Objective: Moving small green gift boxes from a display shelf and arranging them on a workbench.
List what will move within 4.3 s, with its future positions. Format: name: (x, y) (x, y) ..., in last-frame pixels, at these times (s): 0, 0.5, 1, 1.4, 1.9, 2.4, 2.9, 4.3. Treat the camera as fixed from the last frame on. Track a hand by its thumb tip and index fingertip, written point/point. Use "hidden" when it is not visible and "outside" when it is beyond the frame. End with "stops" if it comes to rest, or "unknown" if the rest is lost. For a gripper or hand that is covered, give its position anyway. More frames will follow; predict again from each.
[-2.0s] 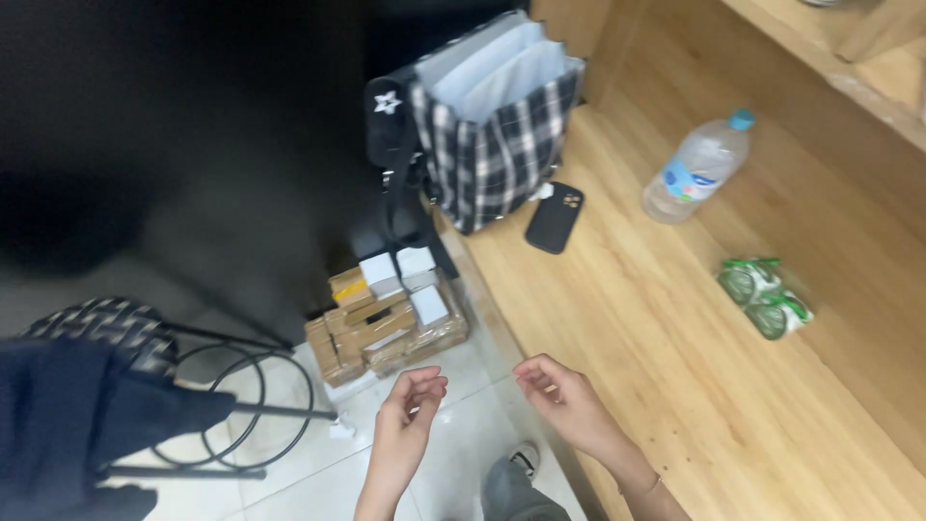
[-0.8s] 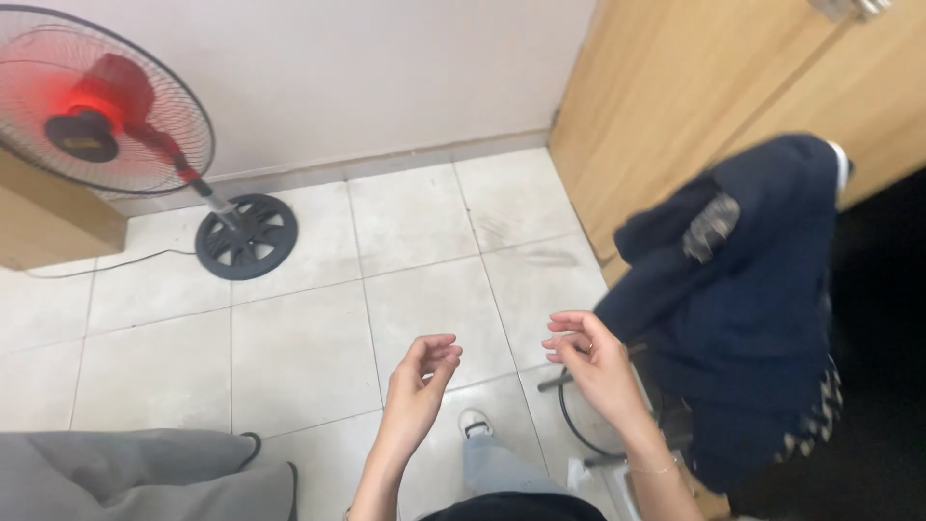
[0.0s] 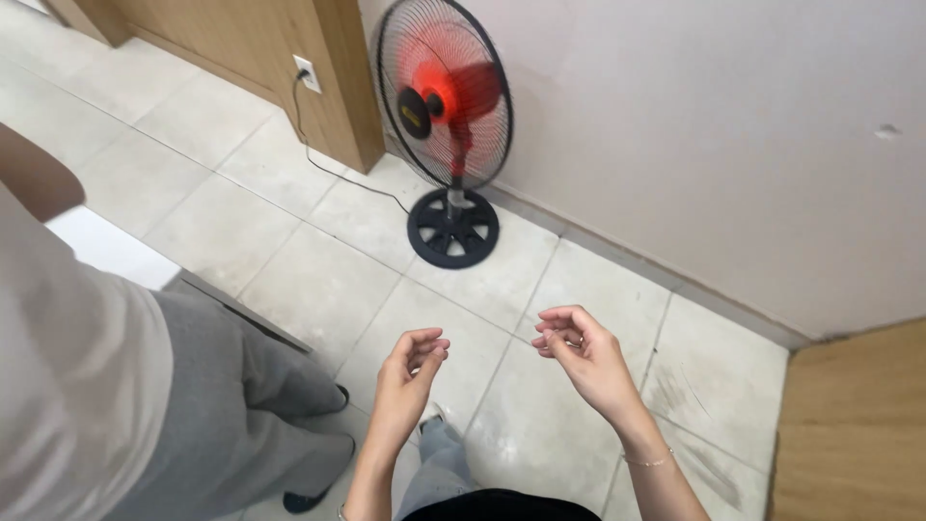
left hand: (439, 350)/(440, 333) (331, 182)/(332, 174) (250, 64)/(250, 63) (149, 22)/(150, 22) outside outside outside outside
right hand: (547, 333)/(539, 319) (400, 155)/(395, 151) (299, 23)/(293, 24) outside outside outside outside outside

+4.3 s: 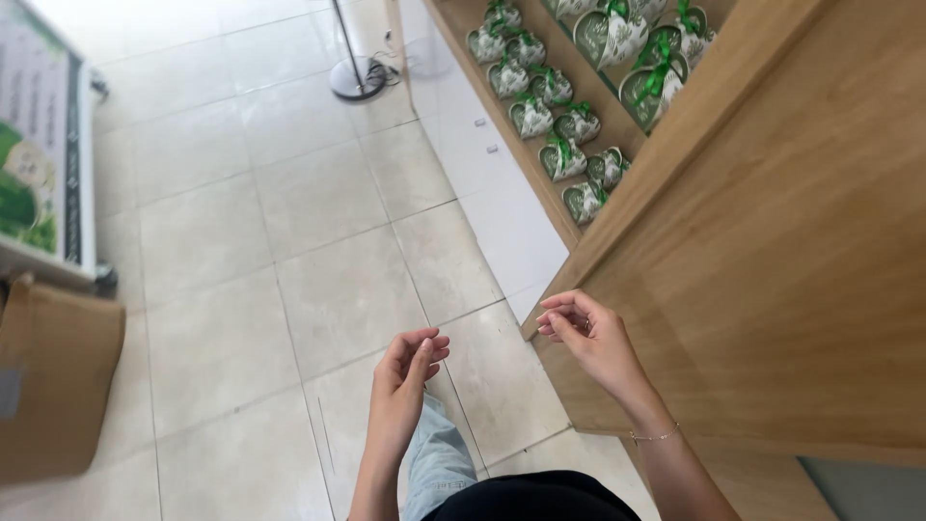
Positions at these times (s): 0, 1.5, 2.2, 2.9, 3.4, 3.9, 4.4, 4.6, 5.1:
small green gift box with ribbon: (486, 43) (486, 43) (490, 36) outside (418, 89) (423, 250) (559, 491) outside outside
left hand: (425, 340)/(438, 331) (441, 5)/(450, 9) outside/(427, 0) outside (400, 74)/(448, 89) (409, 223)/(454, 254) (572, 458)/(611, 514) outside outside
right hand: (552, 315)/(543, 308) (487, 27)/(490, 25) (495, 31)/(498, 33) outside (432, 64)/(442, 68) (412, 232)/(439, 267) (557, 502)/outside outside outside

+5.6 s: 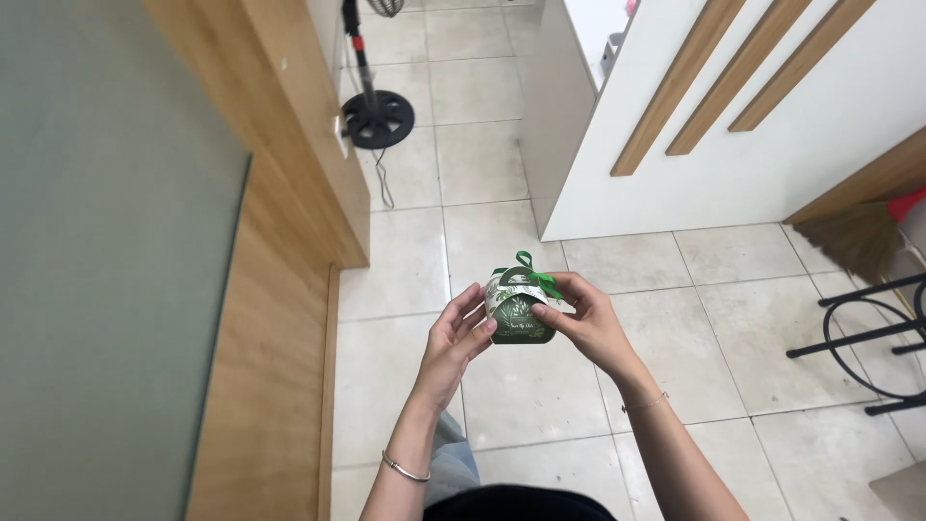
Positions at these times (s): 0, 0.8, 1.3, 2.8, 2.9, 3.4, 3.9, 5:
small green gift box with ribbon: (521, 305) (466, 33) outside outside outside outside outside outside
left hand: (493, 323)/(479, 288) (445, 25)/(447, 34) outside outside outside outside outside outside
right hand: (537, 310)/(536, 282) (474, 20)/(479, 17) outside outside outside outside outside outside

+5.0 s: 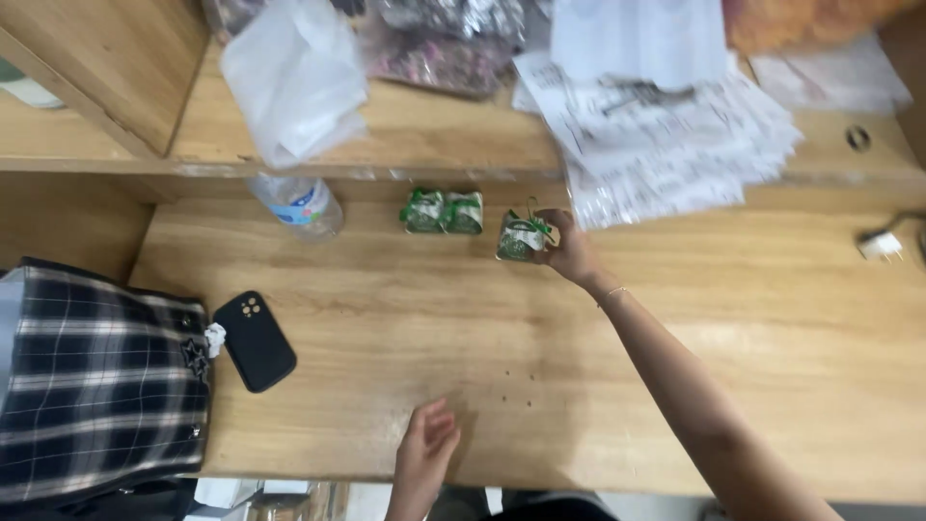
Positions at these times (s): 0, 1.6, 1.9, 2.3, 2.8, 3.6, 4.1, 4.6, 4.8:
small green gift box with ribbon: (522, 239) (500, 217) (500, 217) hidden hidden hidden hidden hidden hidden
left hand: (455, 425)/(442, 395) (496, 395)/(485, 378) (426, 480)/(408, 463) outside outside outside outside unknown

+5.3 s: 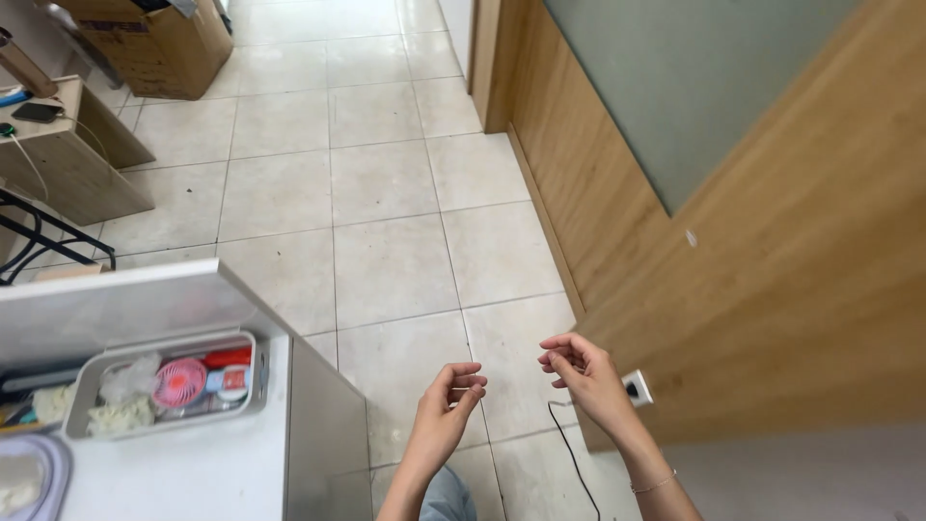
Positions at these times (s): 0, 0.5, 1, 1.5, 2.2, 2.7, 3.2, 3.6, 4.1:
left hand: (477, 385)/(478, 369) (413, 145)/(418, 144) (408, 23)/(415, 30) outside outside outside outside outside outside
right hand: (552, 352)/(542, 348) (476, 136)/(471, 136) (467, 18)/(463, 20) outside outside outside outside outside outside

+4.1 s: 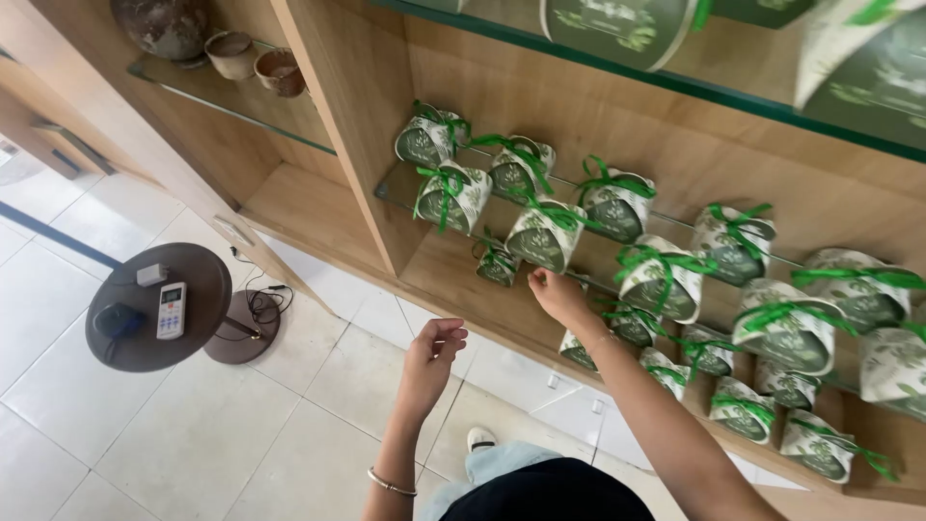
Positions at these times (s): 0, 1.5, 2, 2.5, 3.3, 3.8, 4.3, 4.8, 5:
small green gift box with ribbon: (498, 262) (569, 437) outside outside outside outside hidden hidden hidden
left hand: (453, 340)/(460, 325) (568, 414)/(580, 406) outside outside outside unknown
right hand: (531, 279)/(534, 277) (547, 462)/(579, 449) outside outside unknown

